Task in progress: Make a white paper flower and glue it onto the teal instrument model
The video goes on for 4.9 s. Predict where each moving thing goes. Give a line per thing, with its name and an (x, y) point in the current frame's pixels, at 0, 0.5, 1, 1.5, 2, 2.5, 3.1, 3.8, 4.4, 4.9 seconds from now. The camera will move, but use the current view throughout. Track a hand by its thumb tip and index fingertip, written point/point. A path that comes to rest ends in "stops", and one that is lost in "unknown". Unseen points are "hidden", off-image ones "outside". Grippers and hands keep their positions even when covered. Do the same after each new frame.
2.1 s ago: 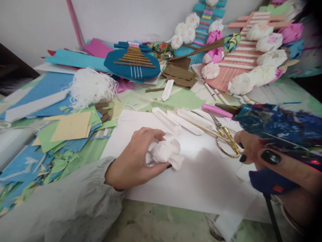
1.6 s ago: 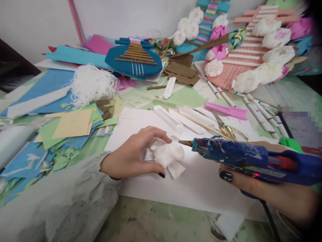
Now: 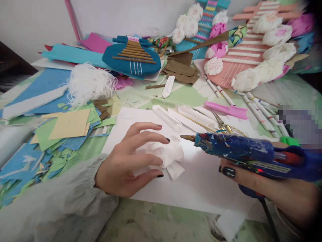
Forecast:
blue hot glue gun: hidden hidden (244, 143) (227, 140) (229, 134) (223, 140) (221, 143) (240, 142) (239, 142) (234, 142)
white paper flower: (168, 155) (172, 153) (172, 151) (173, 153) (175, 156) (172, 157) (172, 158) (174, 154) (180, 158) (175, 155)
left hand: (160, 168)/(163, 168) (165, 167)/(167, 160) (164, 162)/(168, 156) (165, 164)/(174, 156) (170, 172)/(176, 157) (166, 159)/(175, 143) (167, 161)/(174, 150) (162, 141)/(169, 137) (169, 152)/(178, 152) (162, 142)/(167, 140)

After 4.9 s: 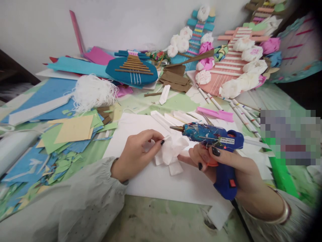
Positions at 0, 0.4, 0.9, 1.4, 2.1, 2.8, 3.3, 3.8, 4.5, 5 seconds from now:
blue hot glue gun: (215, 138) (212, 138) (212, 137) (220, 136) (214, 138) (211, 139) (214, 138) (216, 149) (217, 159) (222, 162)
white paper flower: (171, 152) (174, 154) (178, 152) (175, 155) (173, 155) (173, 157) (173, 157) (175, 158) stops
left hand: (160, 142)/(164, 141) (165, 151)/(172, 148) (168, 156)/(174, 156) (165, 150)/(169, 149) (165, 146)/(168, 140) (164, 149)/(169, 148) (166, 149)/(174, 149) (163, 147)/(170, 147) stops

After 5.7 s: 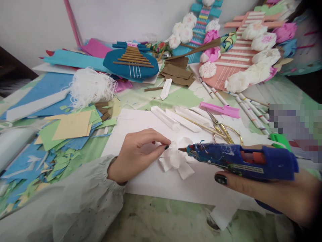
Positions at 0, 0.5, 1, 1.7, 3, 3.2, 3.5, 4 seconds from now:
blue hot glue gun: (239, 160) (235, 161) (251, 157) (221, 136) (212, 133) (210, 132) stops
white paper flower: (175, 159) (175, 159) (174, 157) (175, 156) (168, 158) (169, 158) (170, 159) (173, 159)
left hand: (164, 146)/(171, 145) (164, 146)/(171, 144) (163, 142)/(170, 142) (163, 146)/(172, 146) (161, 145)/(169, 143) (161, 149)/(172, 148) (164, 154)/(173, 153) (167, 168)/(175, 154)
right hand: (222, 179)/(222, 162) (217, 178)/(217, 157) (227, 175)/(226, 161) (216, 145)/(212, 155) (209, 140)/(208, 154) (208, 138)/(208, 153) stops

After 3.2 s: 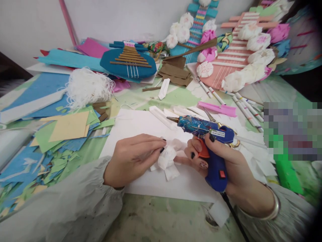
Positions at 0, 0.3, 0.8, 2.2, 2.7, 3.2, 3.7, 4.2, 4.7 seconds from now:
blue hot glue gun: (208, 131) (207, 131) (207, 130) (207, 132) (206, 133) (204, 134) stops
left hand: (160, 149)/(170, 147) (163, 153)/(172, 152) (166, 167)/(174, 153) (154, 162)/(163, 154) (155, 166)/(167, 158) (158, 166)/(170, 159) (160, 168)/(164, 158) (154, 166)/(165, 159) (157, 168)/(164, 159)
right hand: (205, 137)/(206, 151) (206, 138)/(205, 151) (205, 138)/(205, 150) (204, 139)/(204, 153) (203, 142)/(202, 154) (202, 144)/(200, 157) (202, 145)/(200, 158) (202, 145)/(200, 159) (199, 147)/(198, 160)

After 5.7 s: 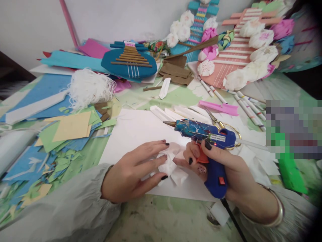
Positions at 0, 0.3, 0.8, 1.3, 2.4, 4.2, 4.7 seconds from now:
blue hot glue gun: (208, 134) (230, 130) (229, 126) (230, 123) (208, 125) (207, 155) (214, 154)
white paper flower: (171, 162) (171, 163) (174, 161) (171, 161) (165, 149) (161, 152) (161, 151)
left hand: (161, 172)/(172, 160) (165, 173)/(171, 157) (166, 173)/(176, 158) (169, 175)/(167, 148) (162, 166)/(166, 164) (152, 159)/(157, 162) (150, 157)/(155, 160)
right hand: (202, 145)/(201, 157) (216, 140)/(216, 150) (215, 137)/(217, 147) (217, 129)/(216, 136) (199, 135)/(191, 135) (193, 174)/(189, 158) (197, 170)/(196, 155)

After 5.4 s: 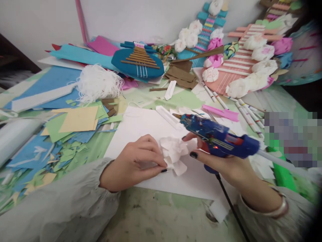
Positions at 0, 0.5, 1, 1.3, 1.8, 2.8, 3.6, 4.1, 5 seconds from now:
blue hot glue gun: (219, 136) (189, 143) (185, 146) (186, 147) (186, 146) (186, 148) (181, 153) stops
white paper flower: (174, 153) (169, 156) (167, 160) (166, 160) (165, 162) (164, 162) (162, 163) stops
left hand: (164, 165)/(171, 169) (161, 159)/(165, 163) (161, 154)/(161, 159) (160, 153)/(158, 159) (162, 154)/(160, 159) (158, 167)/(156, 162) (159, 159)/(157, 166) (157, 160)/(157, 165) (153, 172)/(154, 174)
right hand: (191, 150)/(188, 140) (178, 154)/(178, 147) (175, 156)/(176, 146) (175, 157)/(176, 150) (170, 159)/(174, 148) (172, 158)/(172, 152) (168, 167)/(170, 151) (168, 162)/(172, 152) (170, 162)/(171, 150)

